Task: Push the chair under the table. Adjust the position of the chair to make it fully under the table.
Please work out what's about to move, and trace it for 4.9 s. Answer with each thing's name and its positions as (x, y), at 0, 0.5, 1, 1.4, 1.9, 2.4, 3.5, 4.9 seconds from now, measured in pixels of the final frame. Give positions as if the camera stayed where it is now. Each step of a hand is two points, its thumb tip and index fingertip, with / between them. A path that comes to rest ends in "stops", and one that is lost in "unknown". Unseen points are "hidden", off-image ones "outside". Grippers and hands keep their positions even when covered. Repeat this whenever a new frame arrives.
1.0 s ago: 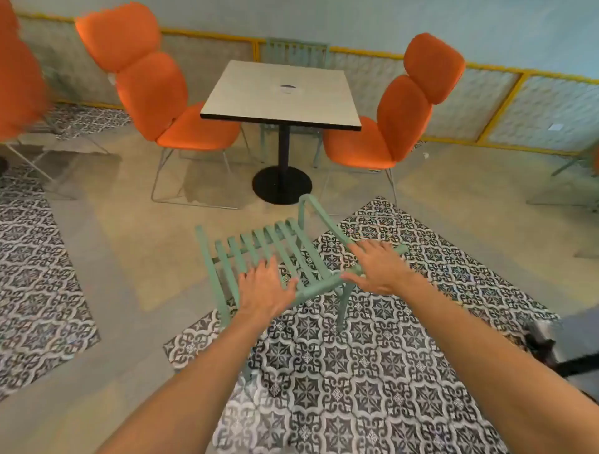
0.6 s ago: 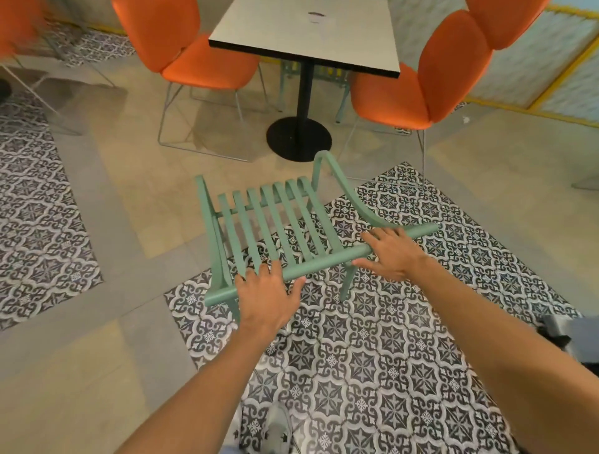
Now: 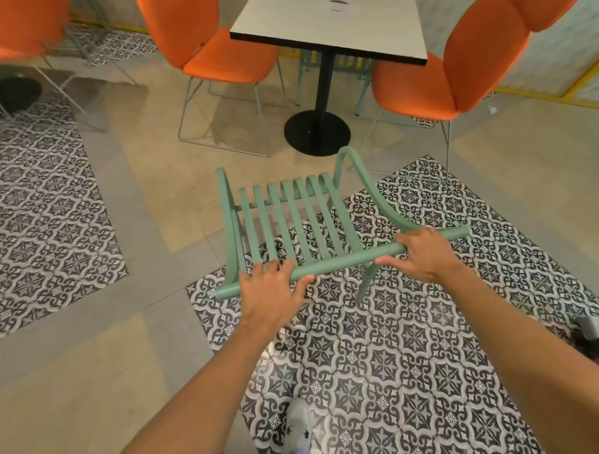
light green slatted chair: (298, 229) (257, 234) (219, 224) (228, 209) (252, 160) (282, 115) (305, 45) (312, 44)
left hand: (310, 273)/(287, 265) (235, 274)/(222, 257) (177, 254)/(173, 236) (189, 236)/(188, 227) (221, 179)/(215, 179) (254, 128)/(244, 131) (290, 51)/(281, 60) (298, 52)/(287, 63)
right hand: (377, 257)/(398, 257) (301, 275)/(333, 270) (236, 270)/(280, 266) (249, 253)/(289, 252) (275, 191)/(309, 196) (299, 139)/(327, 149) (325, 63)/(343, 79) (332, 59)/(349, 77)

